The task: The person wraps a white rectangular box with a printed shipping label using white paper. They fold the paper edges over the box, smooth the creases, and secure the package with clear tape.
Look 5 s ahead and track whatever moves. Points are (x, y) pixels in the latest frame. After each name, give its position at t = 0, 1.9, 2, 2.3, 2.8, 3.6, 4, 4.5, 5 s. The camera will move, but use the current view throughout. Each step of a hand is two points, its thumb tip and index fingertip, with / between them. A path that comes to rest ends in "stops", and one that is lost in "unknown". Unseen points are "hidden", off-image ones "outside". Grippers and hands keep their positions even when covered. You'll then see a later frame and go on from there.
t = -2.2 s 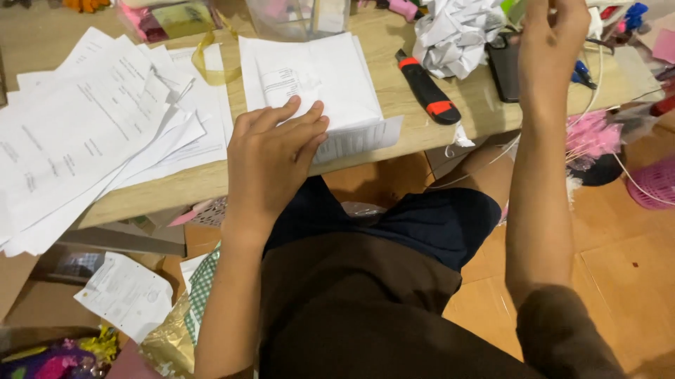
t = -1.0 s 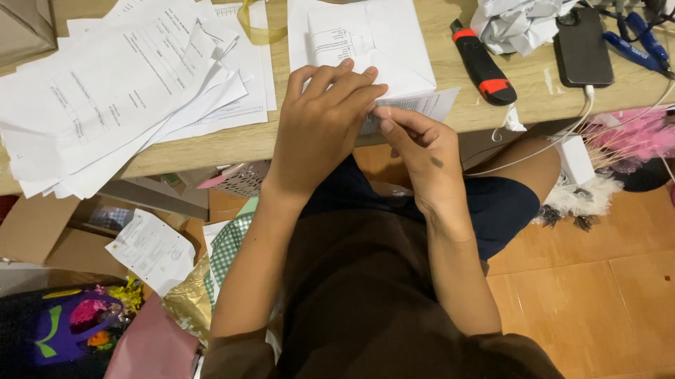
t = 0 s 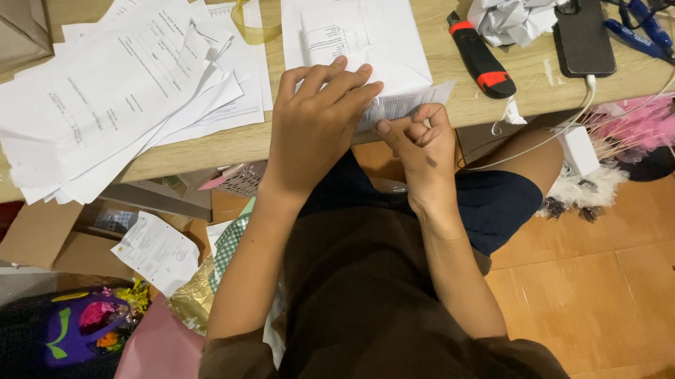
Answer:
white paper-wrapped box: (367, 44) (386, 35) (381, 32) (381, 32) (390, 28) (374, 41) (363, 48) stops
white sheet with printed table: (399, 105) (399, 106) (399, 106) (399, 106) (399, 106) (399, 106) (371, 116) (371, 116) (378, 114)
left hand: (366, 90)/(377, 90) (388, 70)/(362, 41) (401, 63)/(359, 52) (413, 25)/(377, 9) (419, 37)/outside (393, 52)/(381, 11) (312, 123)/(303, 125) (303, 146)/(308, 132) (311, 137)/(305, 106)
right hand: (384, 124)/(418, 123) outside outside outside outside/(404, 37) (399, 29)/(383, 26) (400, 36)/(392, 36) (396, 40)/(388, 36) (396, 38)/(388, 33)

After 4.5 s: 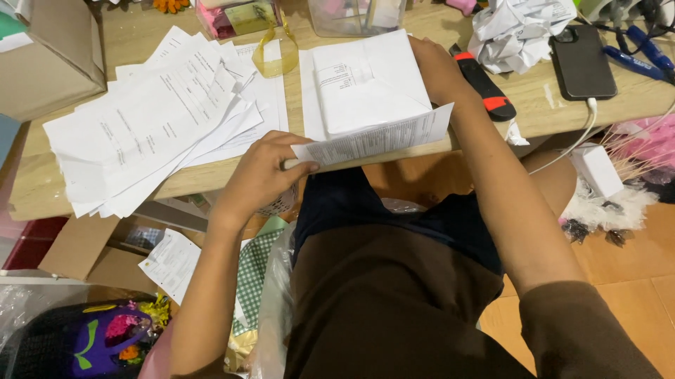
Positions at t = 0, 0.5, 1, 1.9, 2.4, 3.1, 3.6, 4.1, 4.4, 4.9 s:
white paper-wrapped box: (369, 82) (368, 80) (380, 76) (392, 69) (386, 64) (383, 56) (375, 42) (367, 56) (366, 82) (366, 74)
white sheet with printed table: (373, 139) (376, 137) (399, 130) (399, 130) (399, 130) (350, 141) (358, 123) (355, 143) (355, 146) (350, 133)
left hand: (314, 166)/(318, 154) (319, 158)/(315, 131) (408, 86)/(391, 53) (425, 80)/(401, 34) (419, 83)/(372, 20) (379, 105)/(380, 29) (373, 78)/(377, 11) (368, 64)/outside (365, 68)/(351, 20) (376, 90)/(363, 94)
right hand: (400, 70)/(393, 67) (400, 69)/(393, 65) (404, 70)/(392, 60) (430, 46)/(423, 43) (416, 91)/(421, 69) (363, 159)/(371, 134) (389, 131)/(385, 118) (398, 150)/(396, 151) (398, 134)/(400, 132) (389, 111)/(390, 110)

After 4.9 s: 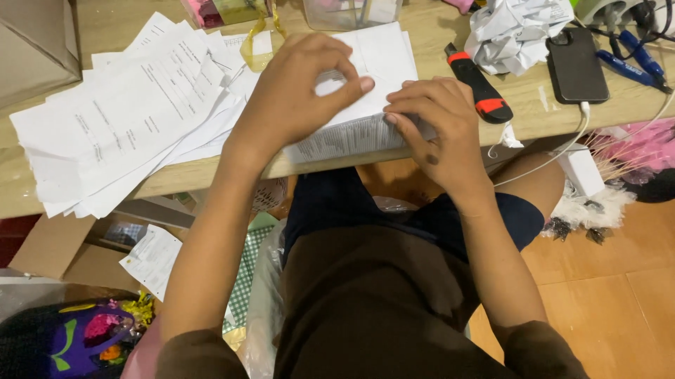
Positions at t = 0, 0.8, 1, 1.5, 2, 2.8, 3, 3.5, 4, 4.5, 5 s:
white paper-wrapped box: (364, 72) (367, 64) (368, 65) (363, 63) (368, 52) (368, 53) (370, 54) (371, 52) (358, 49) (369, 50) (374, 33)
white sheet with printed table: (348, 137) (386, 126) (389, 122) (375, 122) (373, 117) (357, 121) (345, 122) (346, 119) (336, 120) (373, 109) (372, 92)
left hand: (374, 89)/(359, 92) (365, 113)/(346, 116) (364, 112)/(351, 114) (362, 103)/(357, 106) (362, 96)/(352, 98) (364, 80)/(354, 66) (359, 80)/(349, 60) (363, 50)/(352, 26) (359, 54)/(352, 30) (376, 61)/(355, 35) (381, 48)/(355, 24)
right hand: (387, 112)/(388, 110) (473, 22)/(423, 33) (421, 19)/(387, 43) (462, 33)/(423, 38) (423, 47)/(390, 67) (387, 94)/(394, 82) (370, 109)/(377, 90) (366, 108)/(374, 86) (359, 84)/(367, 75) outside unknown

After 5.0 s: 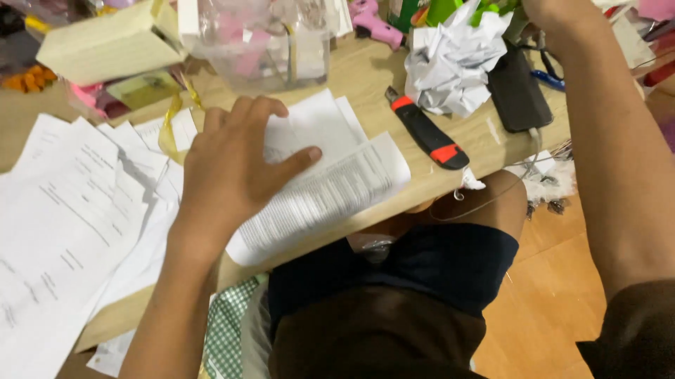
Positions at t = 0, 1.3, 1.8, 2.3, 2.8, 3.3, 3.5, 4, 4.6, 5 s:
white paper-wrapped box: (308, 132) (255, 132) stops
white sheet with printed table: (322, 198) (259, 173) (259, 173) (259, 173) (259, 173) (259, 173) (259, 173) (257, 190) (274, 198) (283, 207)
piece of clear tape: hidden (329, 137) (302, 182) (293, 185) (290, 184) (284, 180) (285, 182) (280, 189) stops
left hand: (320, 150)/(285, 121) (307, 121)/(301, 129) (282, 182)/(274, 197) (280, 183)/(269, 197) (269, 186)/(258, 203) (261, 185)/(250, 205) (263, 187)/(255, 208) (261, 190)/(253, 213) (253, 188)/(243, 203) (273, 172)/(234, 107)

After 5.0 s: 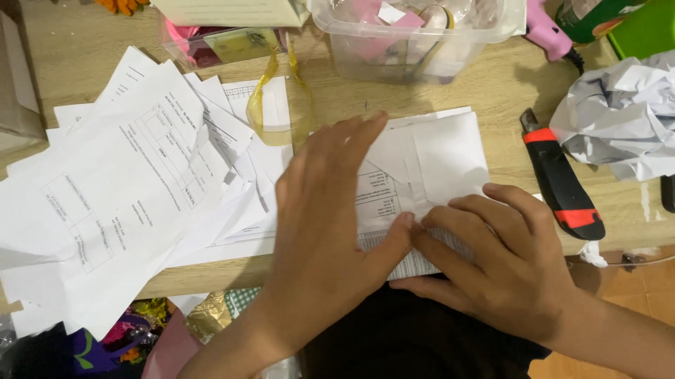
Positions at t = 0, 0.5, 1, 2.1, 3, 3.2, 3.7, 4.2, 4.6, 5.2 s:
white paper-wrapped box: (411, 171) (405, 171) (428, 176) (423, 175) (423, 175) (423, 175) (423, 175) (422, 174) (421, 175) (428, 174)
white sheet with printed table: (406, 261) (399, 250) (444, 255) (514, 245) (500, 248) (488, 253) (481, 251) (473, 252) (468, 252) (475, 252)
piece of clear tape: hidden hidden hidden (625, 185) (558, 202) (536, 224) (500, 224) (481, 226) (475, 224) (482, 222)
left hand: (405, 213)/(383, 121) (373, 213)/(375, 142) (384, 216)/(368, 129) (496, 217)/(504, 167) (474, 262)/(505, 241) (470, 271)/(497, 251) (462, 262)/(476, 238) (453, 267)/(463, 237) (453, 267)/(455, 230) (459, 258)/(470, 207)
right hand: (390, 275)/(418, 231) (409, 288)/(441, 207) outside (658, 185)/(625, 177) (595, 201)/(595, 139) (584, 234)/(575, 203) (521, 234)/(517, 212) (493, 223)/(490, 201) stops

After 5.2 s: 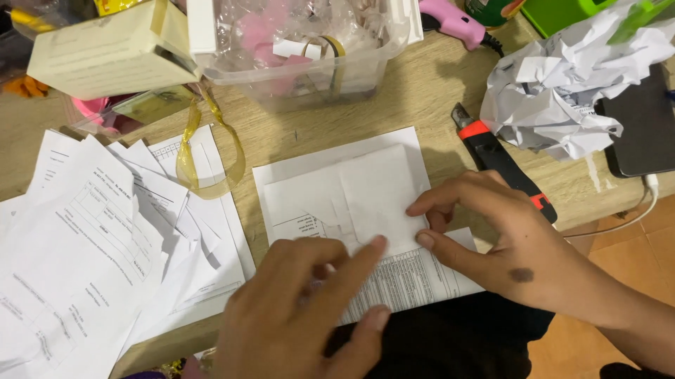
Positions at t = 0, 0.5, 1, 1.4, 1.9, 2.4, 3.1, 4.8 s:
white paper-wrapped box: (343, 205) (342, 204) (335, 198) (380, 224) (370, 255) (375, 249) (357, 239) (363, 234)
white sheet with printed table: (395, 284) (398, 284) (398, 290) (349, 320) (340, 250) (343, 245) (346, 234) (340, 181)
left hand: (374, 299)/(375, 242) (402, 314)/(392, 252) (421, 336)/(393, 235) (354, 333)/(407, 309) (396, 329)/(337, 283) (364, 298)/(388, 299) (352, 321)/(376, 290) (358, 273)/(385, 258)
right hand: (421, 240)/(412, 216) (420, 237)/(409, 217) (418, 227)/(406, 211) (434, 157)/(370, 152) (406, 344)/(395, 306) (409, 352)/(392, 322) (379, 315)/(371, 307) outside

